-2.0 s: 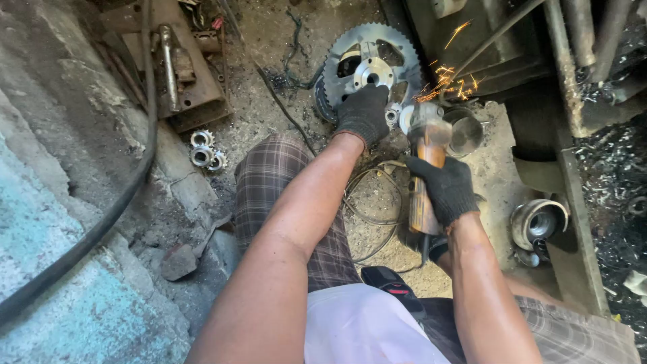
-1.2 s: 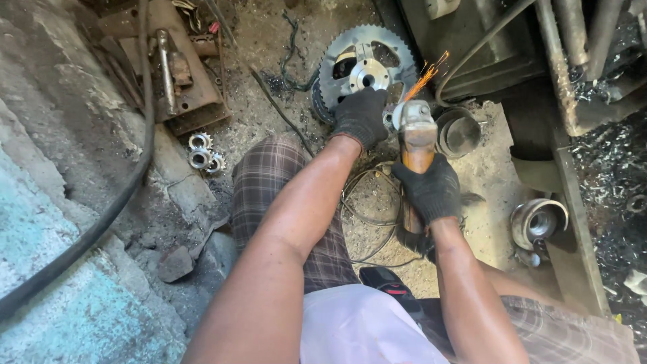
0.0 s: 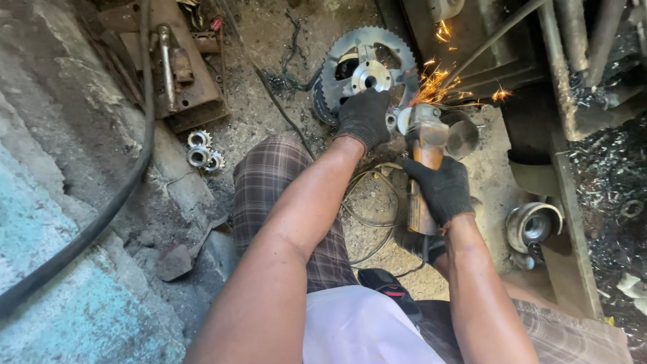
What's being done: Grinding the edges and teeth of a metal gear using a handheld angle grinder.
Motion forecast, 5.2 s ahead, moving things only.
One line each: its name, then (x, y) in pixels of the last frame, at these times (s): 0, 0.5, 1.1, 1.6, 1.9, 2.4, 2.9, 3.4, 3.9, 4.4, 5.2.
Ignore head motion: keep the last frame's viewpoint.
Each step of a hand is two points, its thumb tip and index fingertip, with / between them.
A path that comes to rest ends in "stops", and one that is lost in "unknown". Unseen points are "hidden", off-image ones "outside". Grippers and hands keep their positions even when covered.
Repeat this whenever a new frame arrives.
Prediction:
orange angle grinder: (426, 165) (425, 171) (421, 170) (421, 166) (422, 166) (422, 168) (424, 166) (423, 160) (434, 179) (416, 161) (419, 157)
right hand: (400, 163)/(420, 165) (403, 169)/(416, 174) (391, 173)/(418, 176) (396, 170)/(425, 169) (397, 170)/(427, 170) (399, 172)/(423, 173) (399, 166)/(415, 171) (399, 159)/(414, 162) (408, 181)/(426, 186) (389, 165)/(416, 166) (392, 158)/(410, 166)

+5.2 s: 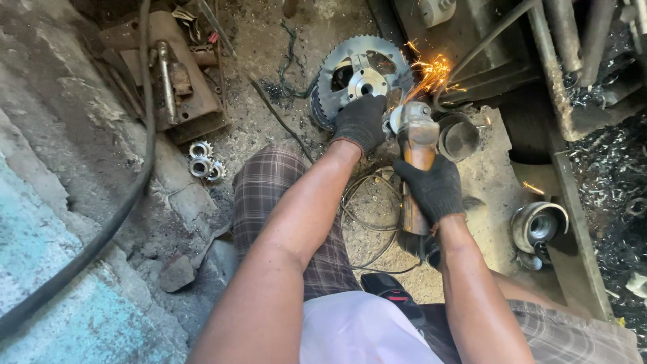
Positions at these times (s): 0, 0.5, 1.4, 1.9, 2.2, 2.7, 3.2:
orange angle grinder: (418, 162) (421, 167) (433, 184) (425, 171) (419, 159) (432, 182) (422, 178)
left hand: (381, 130)/(383, 110) (382, 129)/(379, 113) (377, 123)/(379, 113) (376, 125)/(378, 115) (376, 125)/(379, 116) (379, 132)/(370, 105) (372, 124)/(386, 110)
right hand: (390, 164)/(409, 170) (393, 168)/(416, 174) (407, 185)/(427, 189) (395, 173)/(421, 178) (395, 164)/(419, 164) (405, 184)/(427, 188) (402, 184)/(425, 184)

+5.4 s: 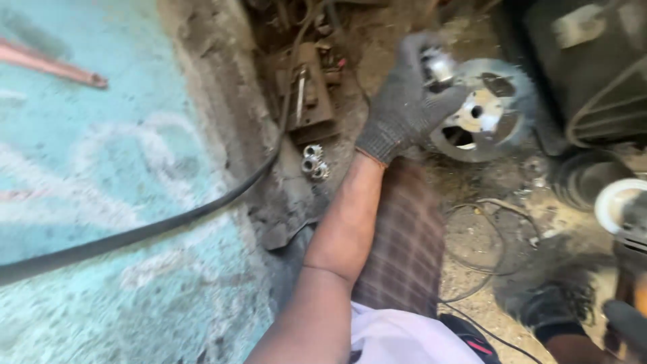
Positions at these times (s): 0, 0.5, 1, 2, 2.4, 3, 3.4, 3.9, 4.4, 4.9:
orange angle grinder: hidden hidden outside outside outside (631, 265) (596, 249) (562, 225) (571, 225) (561, 229)
small steel gear: (438, 68) hidden hidden (301, 149) stops
small steel gear: hidden hidden hidden hidden hidden (508, 122) (493, 129) (485, 144) (490, 148) (495, 147)
left hand: (463, 93)/(431, 47) (343, 165)/(337, 157) (359, 108)/(351, 117) (544, 172)/(555, 159) (527, 180)/(520, 186) (505, 139)/(501, 139) (487, 131)/(492, 122) (484, 163)/(485, 129) (494, 140)/(478, 150) (485, 146)/(493, 129)

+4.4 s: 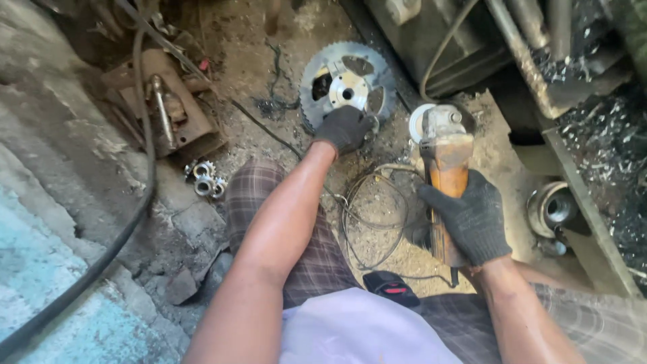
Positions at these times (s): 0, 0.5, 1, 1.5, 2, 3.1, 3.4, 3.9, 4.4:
orange angle grinder: (447, 178) (441, 182) (418, 176) (412, 171) (417, 147) (414, 174) (419, 175) (418, 151) (409, 181)
small steel gear: (371, 122) (375, 119) (382, 121) stops
left hand: (372, 115)/(362, 126) (367, 120)/(369, 102) (369, 115)/(376, 109) (373, 115)/(376, 110) (372, 115)/(377, 110) (373, 114)/(380, 108) (373, 119)/(380, 103) (371, 110)/(375, 107) (373, 111)/(375, 109)
right hand: (417, 187)/(447, 183) (414, 193)/(443, 187) (393, 182)/(424, 182) (388, 178)/(422, 177) (399, 163)/(428, 152) (393, 185)/(423, 180) (396, 184)/(421, 182) (396, 164)/(423, 160) (387, 188)/(406, 187)

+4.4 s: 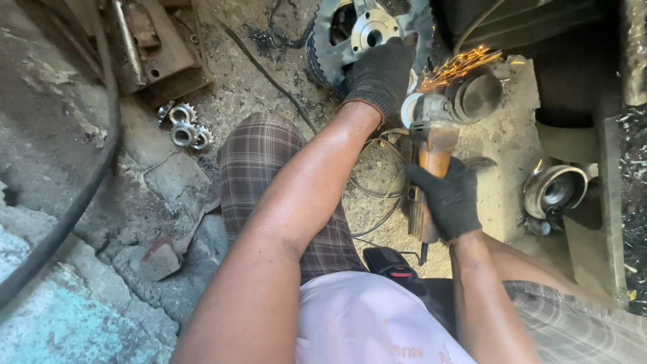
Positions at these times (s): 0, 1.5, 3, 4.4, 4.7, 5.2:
orange angle grinder: (432, 162) (433, 167) (441, 148) (456, 103) (454, 131) (452, 143)
left hand: (399, 69)/(400, 66) (395, 76)/(406, 67) (399, 73)/(401, 65) (396, 68)/(398, 68) (400, 64)/(406, 54) (401, 64)/(404, 50)
right hand: (406, 167)/(425, 167) (413, 172)/(428, 173) (412, 157)/(437, 156) (437, 126)/(467, 103) (424, 145)/(453, 141) (421, 152)/(450, 150)

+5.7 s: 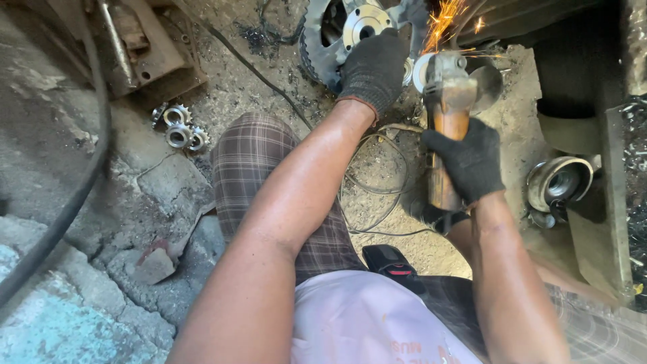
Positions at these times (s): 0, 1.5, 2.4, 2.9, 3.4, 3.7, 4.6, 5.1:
orange angle grinder: (448, 123) (451, 99) (446, 145) (457, 105) (439, 148) (438, 162) (451, 118) (456, 106)
left hand: (405, 40)/(395, 44) (393, 68)/(395, 63) (392, 69)/(398, 54) (388, 69)/(394, 56) (394, 65)/(402, 57) (396, 65)/(403, 56) (392, 63)/(394, 52) (396, 60)/(399, 57)
right hand: (424, 135)/(440, 139) (434, 124)/(461, 102) (424, 154)/(437, 153) (435, 126)/(459, 114) (417, 155)/(429, 156) (413, 167)/(430, 167) (422, 136)/(461, 124) (434, 125)/(464, 96)

